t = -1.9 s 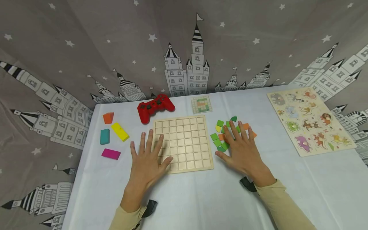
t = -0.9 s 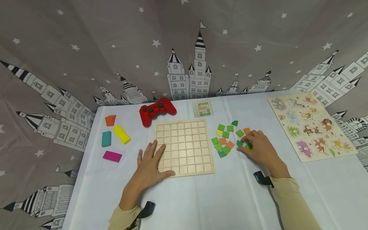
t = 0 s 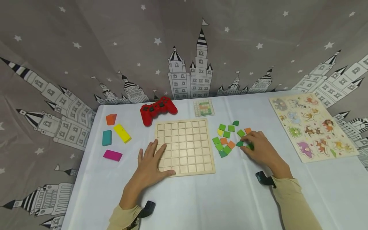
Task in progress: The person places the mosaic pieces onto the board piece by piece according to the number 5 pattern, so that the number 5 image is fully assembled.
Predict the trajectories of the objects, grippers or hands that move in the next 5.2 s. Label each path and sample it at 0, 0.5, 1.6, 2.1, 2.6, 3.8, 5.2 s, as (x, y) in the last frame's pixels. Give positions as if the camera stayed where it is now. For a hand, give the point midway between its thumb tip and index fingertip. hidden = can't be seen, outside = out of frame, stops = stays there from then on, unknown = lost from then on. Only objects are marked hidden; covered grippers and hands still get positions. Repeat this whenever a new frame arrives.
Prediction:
dark green quarter-circle tile: (240, 144) (222, 137) (174, 130) stops
orange square tile: (248, 130) (248, 130) (248, 130) (248, 130) (248, 130) (247, 127) (175, 136)
right hand: (234, 144) (215, 138) (168, 130) (169, 130) (190, 125) (241, 128) (169, 136)

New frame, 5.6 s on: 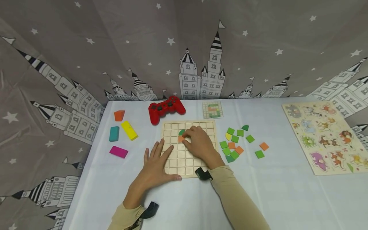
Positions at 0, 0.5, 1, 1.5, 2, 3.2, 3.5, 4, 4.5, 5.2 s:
orange square tile: (264, 146) (264, 146) (264, 147) (265, 142) (250, 138) (180, 146) stops
right hand: (176, 138) (192, 138) (255, 142) (258, 144) (243, 140) (175, 147) (178, 147) (220, 146) (233, 150) (233, 150)

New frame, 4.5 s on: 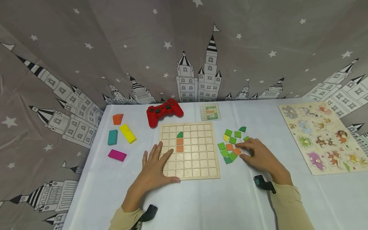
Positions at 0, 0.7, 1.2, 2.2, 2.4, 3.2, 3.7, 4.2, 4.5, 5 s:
orange square tile: (237, 151) (236, 151) (234, 148) (187, 148) stops
right hand: (231, 151) (230, 151) (228, 149) (182, 148) (182, 148) (183, 148) (198, 146) (223, 146) (226, 148) (226, 150)

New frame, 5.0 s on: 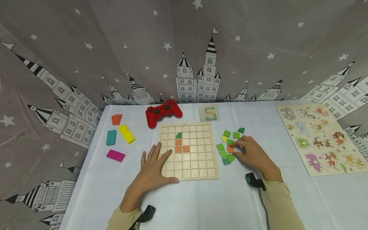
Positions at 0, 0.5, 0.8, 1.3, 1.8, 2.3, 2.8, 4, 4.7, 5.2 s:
orange square tile: (230, 149) (234, 150) (233, 149) (229, 147) (198, 148) (194, 149) stops
light green square tile: (246, 141) (246, 141) (246, 141) (246, 141) (246, 141) (246, 141) (246, 141) (248, 141) (235, 136) (192, 134)
right hand: (225, 150) (229, 151) (227, 150) (222, 147) (192, 148) (187, 148) (188, 148) (242, 142) (229, 136) (186, 135)

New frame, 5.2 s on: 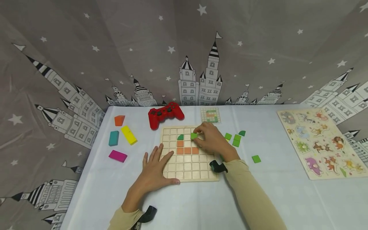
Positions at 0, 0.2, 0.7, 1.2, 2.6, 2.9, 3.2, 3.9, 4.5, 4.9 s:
light green square tile: (228, 136) (228, 136) (228, 136) (228, 136) (228, 136) (227, 136) (227, 136) (208, 134) (194, 137) (194, 137)
right hand: (188, 136) (182, 136) (180, 136) (181, 136) (222, 136) (222, 136) (222, 136) (202, 134) (188, 136) (188, 136)

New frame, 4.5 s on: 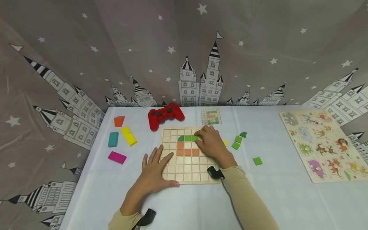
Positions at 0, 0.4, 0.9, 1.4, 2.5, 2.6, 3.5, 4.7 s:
light green square tile: (238, 139) (238, 139) (238, 139) hidden (238, 140) (239, 139) (202, 137) (202, 138)
right hand: (188, 137) (188, 137) (194, 136) (225, 133) (234, 141) (233, 140) (197, 136) (214, 137)

